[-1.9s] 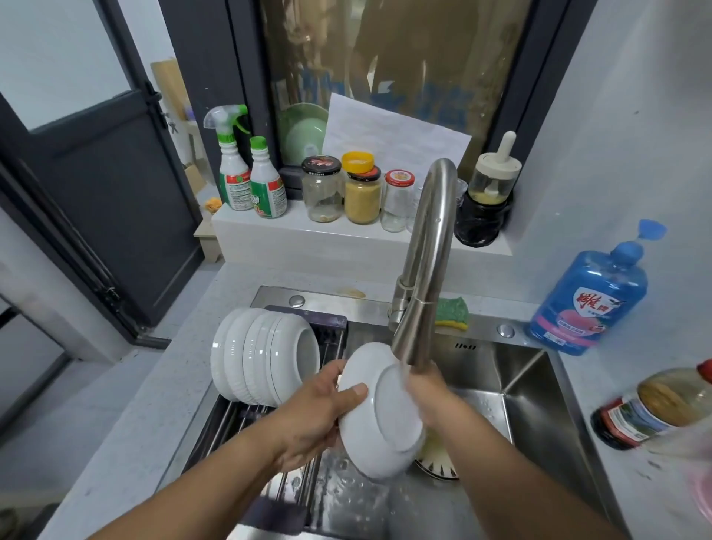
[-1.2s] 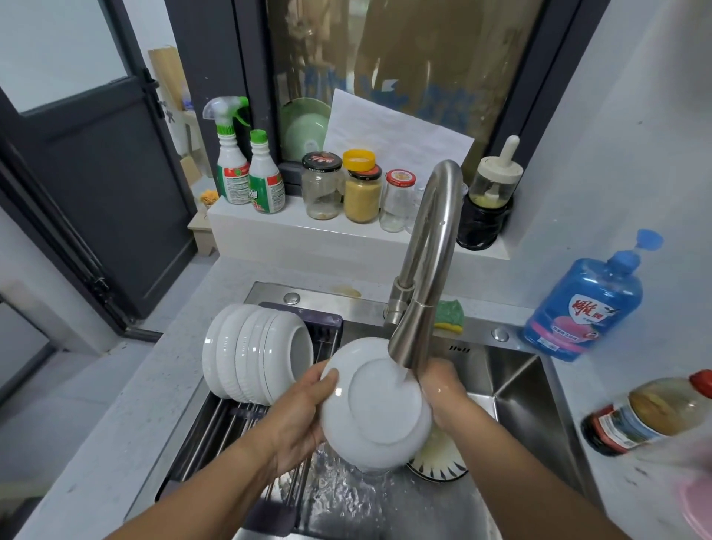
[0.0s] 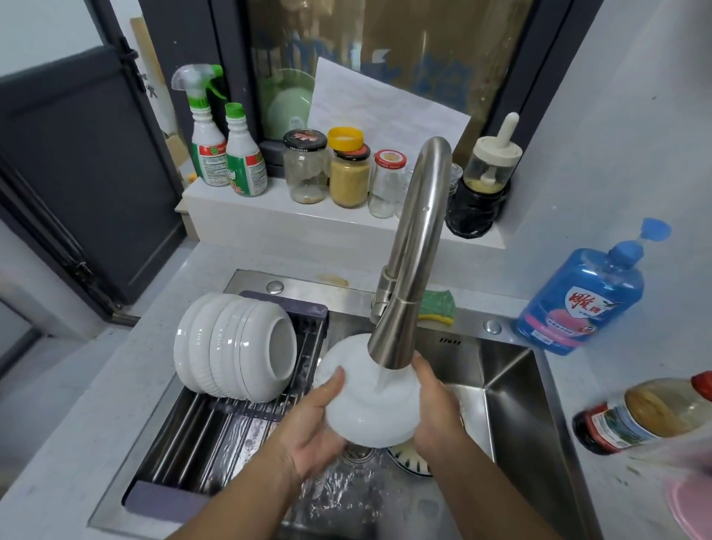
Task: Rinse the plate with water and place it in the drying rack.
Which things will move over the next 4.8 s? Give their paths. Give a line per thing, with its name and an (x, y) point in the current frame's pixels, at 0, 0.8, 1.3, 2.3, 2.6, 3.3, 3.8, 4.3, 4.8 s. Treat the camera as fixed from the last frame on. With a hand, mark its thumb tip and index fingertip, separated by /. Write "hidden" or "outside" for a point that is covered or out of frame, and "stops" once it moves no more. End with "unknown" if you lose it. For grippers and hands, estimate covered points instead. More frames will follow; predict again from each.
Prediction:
white plate with blue petal pattern: (369, 391) (365, 404) (359, 385) (360, 397) (364, 414) (358, 390) (329, 399) (279, 344) (272, 356)
left hand: (345, 371)/(368, 374) (361, 430)/(368, 382) (313, 352)/(358, 378) (320, 360)/(343, 374) (332, 370)/(354, 393) (308, 345)/(339, 381) (320, 380)/(304, 343) (293, 311)/(281, 275) (281, 321)/(286, 313)
right hand: (407, 353)/(400, 372) (372, 352)/(375, 345) (393, 343)/(391, 368) (392, 433)/(375, 403) (378, 383)/(382, 380) (374, 388)/(375, 380) (372, 369)/(367, 382) (290, 355)/(279, 374) (281, 367)/(267, 386)

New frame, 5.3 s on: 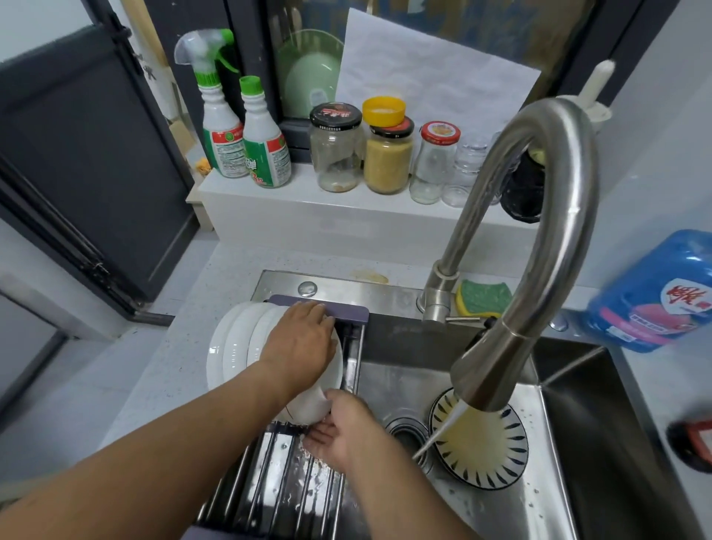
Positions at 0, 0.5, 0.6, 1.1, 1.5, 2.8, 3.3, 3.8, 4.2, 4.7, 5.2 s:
white plate with blue petal pattern: (479, 440) (479, 440) (479, 440) (479, 440) (483, 438) (470, 438) (444, 451) (435, 435) (429, 433) (440, 456) (423, 428)
left hand: (335, 338)/(327, 326) (370, 363)/(386, 334) (388, 369)/(403, 355) (428, 417)/(437, 419) (434, 452)/(444, 454) (436, 461)/(432, 451) (415, 483)/(422, 443) (388, 453)/(402, 430) (382, 375)/(401, 417) (424, 468)/(411, 436) (414, 444)/(400, 406)
right hand: (315, 395)/(310, 413) (393, 380)/(401, 389) (413, 389)/(419, 402) (483, 420)/(473, 417) (516, 444)/(528, 437) (514, 452)/(526, 446) (457, 429)/(448, 396) (450, 500)/(426, 450) (442, 472)/(428, 458) (445, 439)/(445, 409) (452, 375)/(444, 362)

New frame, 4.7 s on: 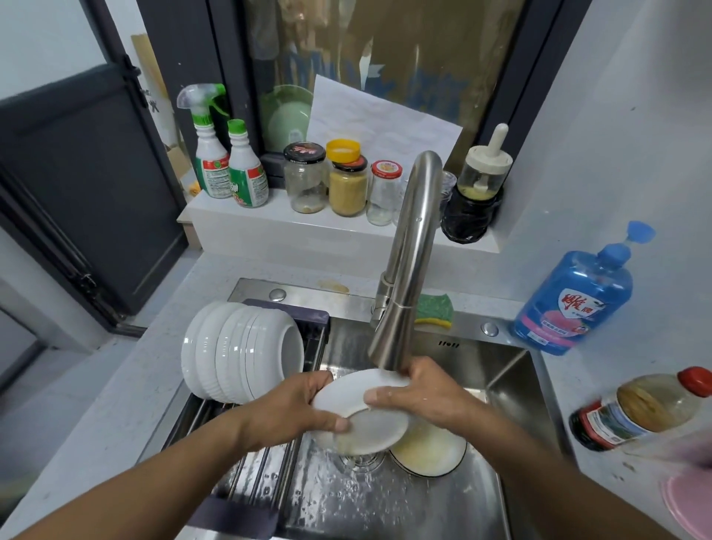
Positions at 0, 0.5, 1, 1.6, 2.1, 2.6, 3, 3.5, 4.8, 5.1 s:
white plate with blue petal pattern: (360, 412) (353, 396) (362, 414) (335, 379) (353, 392) (367, 407) (364, 401) (353, 385) (375, 396) (376, 409)
left hand: (349, 424)/(344, 404) (342, 405)/(338, 381) (348, 364)/(365, 380) (328, 357)/(345, 371) (319, 369)/(344, 377) (354, 347)/(352, 365) (363, 342)/(374, 358) (331, 349)/(383, 381) (322, 356)/(352, 376) (325, 368)/(353, 382)
right hand: (363, 397)/(375, 384) (386, 361)/(382, 351) (386, 366)/(383, 364) (370, 356)/(363, 371) (393, 358)/(390, 379) (366, 361)/(366, 382) (367, 367)/(367, 391) (348, 393)/(353, 401) (370, 374)/(373, 373) (380, 361)/(389, 377)

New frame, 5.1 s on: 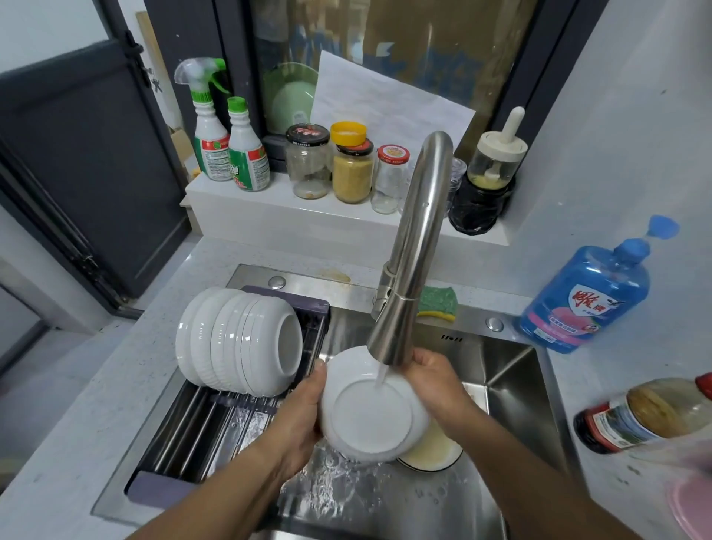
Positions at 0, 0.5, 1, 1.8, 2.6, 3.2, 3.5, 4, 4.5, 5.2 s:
white plate with blue petal pattern: (374, 403) (351, 387) (362, 393) (355, 378) (358, 383) (323, 384) (292, 333) (286, 342) (279, 351) (269, 333)
left hand: (323, 359)/(351, 375) (313, 345)/(352, 381) (332, 386)/(338, 368) (340, 388)/(350, 370) (315, 368)/(324, 380) (325, 360)/(309, 365) (298, 304)/(285, 308) (289, 311)/(279, 298) (284, 313)/(276, 297) (288, 365)/(308, 325)
right hand: (380, 354)/(389, 370) (343, 401)/(369, 394) (383, 441)/(394, 430) (395, 392)/(385, 362) (389, 368)/(381, 360) (338, 414)/(329, 419) (296, 360)/(266, 384) (285, 365)/(253, 383) (277, 373)/(249, 390) (330, 357)/(320, 373)

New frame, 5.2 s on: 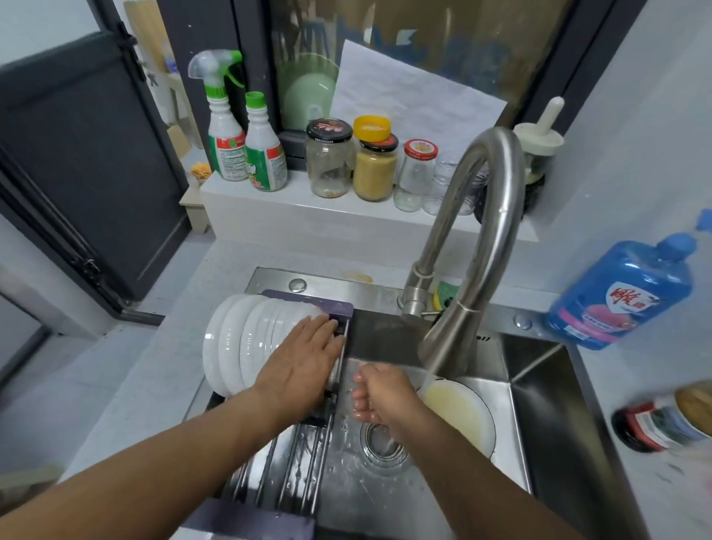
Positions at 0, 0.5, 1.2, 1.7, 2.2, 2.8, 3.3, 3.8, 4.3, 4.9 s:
white plate with blue petal pattern: (296, 340) (305, 354) stops
white plate with thin black rim: (455, 421) (455, 421) (453, 425) (453, 424) (419, 426) (420, 431) (417, 420) (392, 408) (389, 395) (400, 431)
left hand: (321, 374)/(339, 331) (397, 431)/(410, 428) (411, 441)/(420, 436) (419, 442)/(416, 428) (384, 455)/(389, 434) (381, 384)/(393, 408) (405, 386)/(399, 396) (388, 363)/(391, 378) (362, 369)/(367, 378) (406, 384)/(400, 394)
right hand: (363, 364)/(354, 380) (454, 439)/(454, 439) (482, 433)/(495, 432) (497, 432)/(497, 425) (467, 431)/(460, 421) (426, 430)/(431, 432) (419, 378)/(423, 368) (398, 352)/(390, 342) (430, 366)/(414, 377) (387, 326)/(368, 344)

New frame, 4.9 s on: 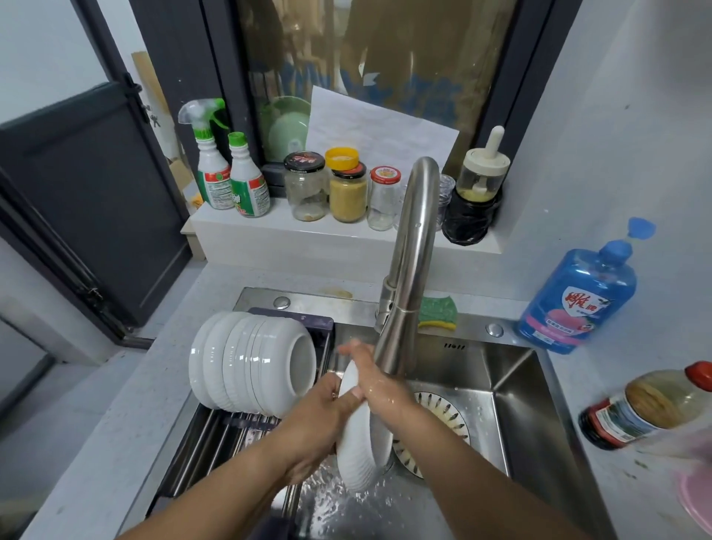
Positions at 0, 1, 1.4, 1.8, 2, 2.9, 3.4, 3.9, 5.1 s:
white plate with thin black rim: (363, 429) (361, 411) (372, 407) (374, 394) (391, 407) (380, 394) (378, 387) (375, 390) (353, 400)
left hand: (366, 384)/(363, 394) (338, 376)/(340, 391) (316, 382)/(342, 389) (342, 351)/(393, 379) (360, 372)/(383, 388) (372, 430)/(365, 405) (349, 380)/(356, 375) (330, 355)/(359, 376) (313, 363)/(344, 414)
right hand: (349, 332)/(338, 351) (372, 368)/(380, 381) (407, 358)/(401, 369) (364, 395)/(373, 406) (368, 435)/(377, 428) (430, 404)/(427, 404) (421, 376)/(429, 363) (371, 433)/(353, 415) (356, 388)/(369, 389)

